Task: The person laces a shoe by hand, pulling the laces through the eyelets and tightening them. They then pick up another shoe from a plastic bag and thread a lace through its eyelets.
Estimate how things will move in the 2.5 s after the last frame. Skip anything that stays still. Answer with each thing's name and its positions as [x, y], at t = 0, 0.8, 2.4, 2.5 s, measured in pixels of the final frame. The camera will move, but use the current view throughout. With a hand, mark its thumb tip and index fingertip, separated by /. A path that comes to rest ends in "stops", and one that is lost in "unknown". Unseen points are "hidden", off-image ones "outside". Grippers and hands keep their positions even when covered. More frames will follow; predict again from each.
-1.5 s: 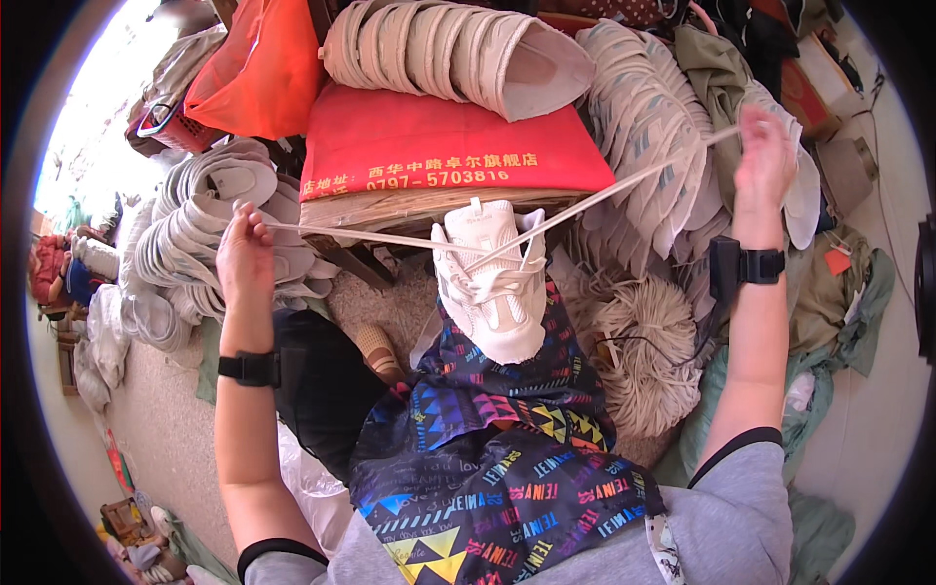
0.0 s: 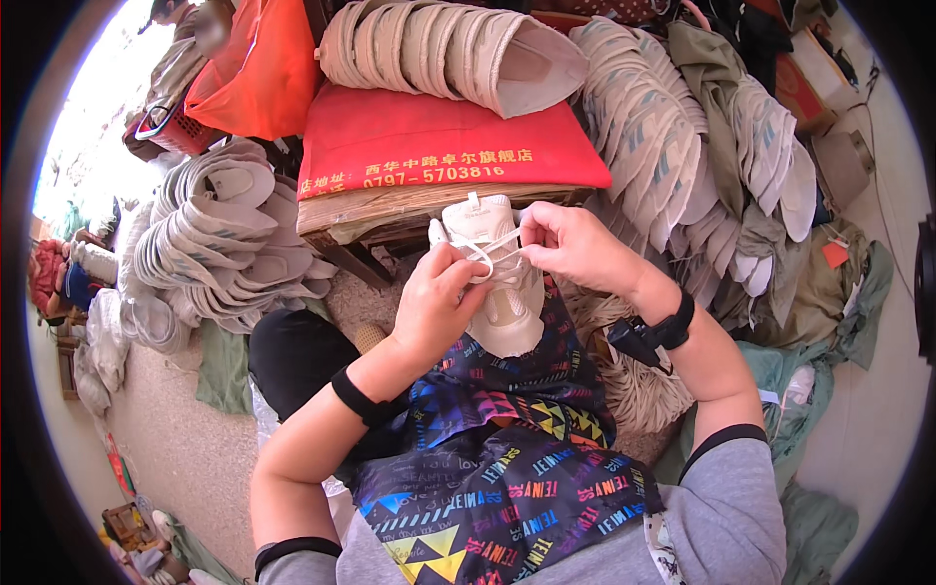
white shoelace: [487, 256] [462, 268] [462, 259] [462, 258]
left hand: [483, 285]/[480, 272] [445, 269]/[429, 258] [279, 227]/[300, 226] [279, 227]/[300, 226]
right hand: [526, 252]/[531, 246] [493, 285]/[499, 265] [514, 254]/[519, 242] [514, 254]/[519, 242]

